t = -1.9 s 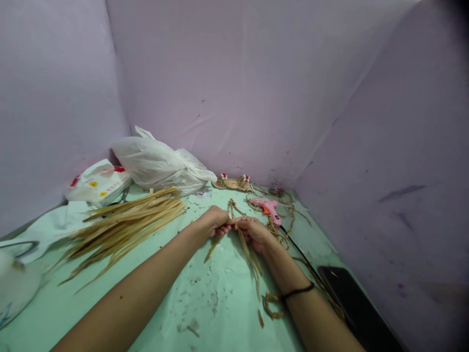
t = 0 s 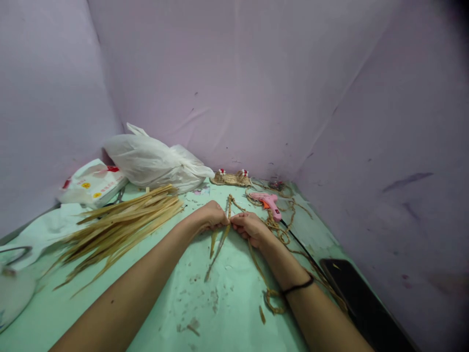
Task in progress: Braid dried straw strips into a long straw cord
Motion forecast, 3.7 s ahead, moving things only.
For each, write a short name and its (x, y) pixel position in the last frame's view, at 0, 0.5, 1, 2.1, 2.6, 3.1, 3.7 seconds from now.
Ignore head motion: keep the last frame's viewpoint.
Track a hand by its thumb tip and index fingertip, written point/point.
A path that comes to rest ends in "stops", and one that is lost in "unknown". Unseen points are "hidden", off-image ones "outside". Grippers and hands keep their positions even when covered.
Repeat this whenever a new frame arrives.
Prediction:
right hand: (231, 222)/(236, 225) (234, 224)/(235, 225) (231, 224)/(233, 225) (238, 213)/(235, 219) (232, 223)/(235, 226) (232, 227)/(233, 226) (230, 229)/(229, 229)

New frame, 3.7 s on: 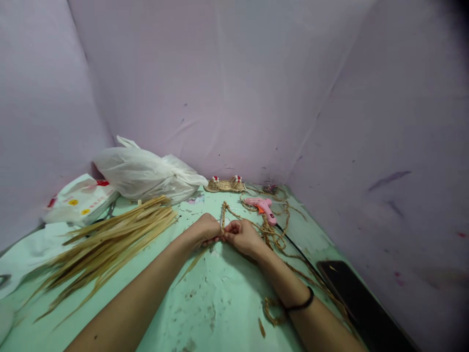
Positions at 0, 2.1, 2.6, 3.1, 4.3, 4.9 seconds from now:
dried straw strip: hidden (153, 236) (152, 240) (155, 224) (250, 250) (248, 249)
right hand: (225, 238)/(224, 238) (171, 221)/(173, 221) (169, 225)/(171, 228) (175, 196)/(175, 201) (229, 235)/(228, 237) (227, 235)/(228, 240)

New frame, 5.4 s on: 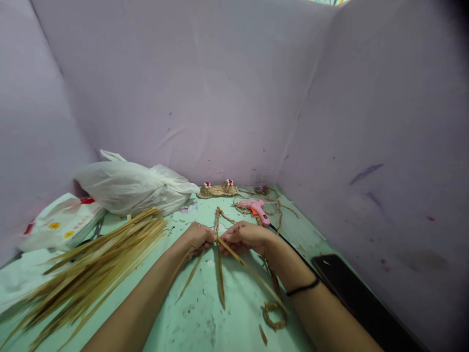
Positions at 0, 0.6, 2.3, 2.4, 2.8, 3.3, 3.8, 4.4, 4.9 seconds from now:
dried straw strip: (245, 265) (202, 285) hidden hidden hidden hidden hidden hidden hidden
left hand: (217, 239)/(213, 241) (215, 239)/(213, 242) (247, 276)/(250, 272) unknown
right hand: (227, 241)/(221, 246) (219, 237)/(220, 237) (225, 243)/(225, 243) (227, 243)/(227, 243) (225, 241)/(226, 243) (225, 242)/(225, 240) (231, 240)/(232, 243) (228, 246)/(228, 247) (233, 233)/(234, 239)

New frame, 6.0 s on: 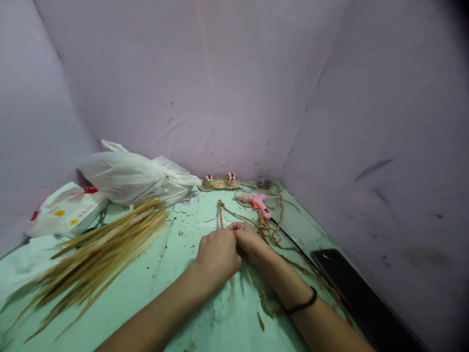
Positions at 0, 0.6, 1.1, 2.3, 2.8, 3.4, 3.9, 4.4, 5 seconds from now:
right hand: (227, 237)/(227, 236) (229, 238)/(230, 238) (234, 237)/(232, 239) (228, 240)/(229, 242) (229, 239)/(229, 239) (229, 241)/(225, 243) (228, 251)/(226, 251) (227, 240)/(228, 243) (226, 239)/(227, 243)

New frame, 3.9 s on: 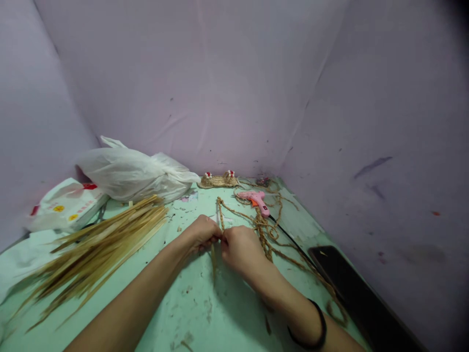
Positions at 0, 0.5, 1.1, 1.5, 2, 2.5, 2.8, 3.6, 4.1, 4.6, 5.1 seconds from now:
dried straw strip: hidden hidden hidden hidden (135, 232) (188, 261) (188, 262) (197, 282) (218, 282) (242, 293) (239, 293)
left hand: (222, 237)/(215, 235) (223, 235)/(220, 236) (215, 238)/(214, 242) (152, 206)/(153, 207) (151, 227)/(152, 226) (208, 244)/(208, 245) (216, 243)/(212, 248) (225, 240)/(218, 238) (227, 239)/(225, 240) (224, 237)/(218, 239) (222, 238)/(220, 239)
right hand: (225, 247)/(224, 247) (225, 236)/(225, 239) (224, 235)/(225, 239) (223, 237)/(225, 241) (223, 238)/(225, 241) (224, 237)/(224, 239) (224, 237)/(223, 239) (227, 237)/(228, 237) (226, 238)/(226, 237) stops

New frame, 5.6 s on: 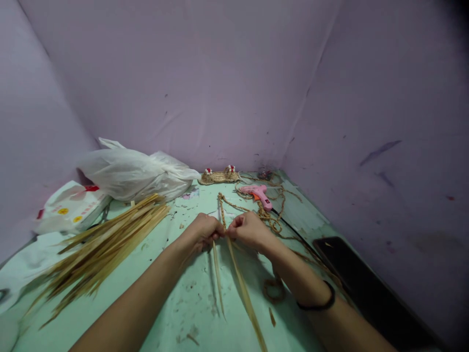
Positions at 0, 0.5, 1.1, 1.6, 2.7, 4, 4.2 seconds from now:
dried straw strip: (244, 291) (256, 291) (271, 289) (262, 291) (258, 281) hidden hidden
left hand: (223, 233)/(218, 234) (219, 231)/(217, 231) (222, 232)/(220, 232) (220, 233)/(218, 234) (220, 235)/(217, 235) (235, 253)/(235, 250) (219, 229)/(221, 233)
right hand: (229, 234)/(231, 238) (219, 242)/(219, 248) (221, 232)/(224, 236) (230, 241)/(234, 238) (253, 251)/(255, 247) (229, 240)/(228, 239) (224, 237)/(225, 236)

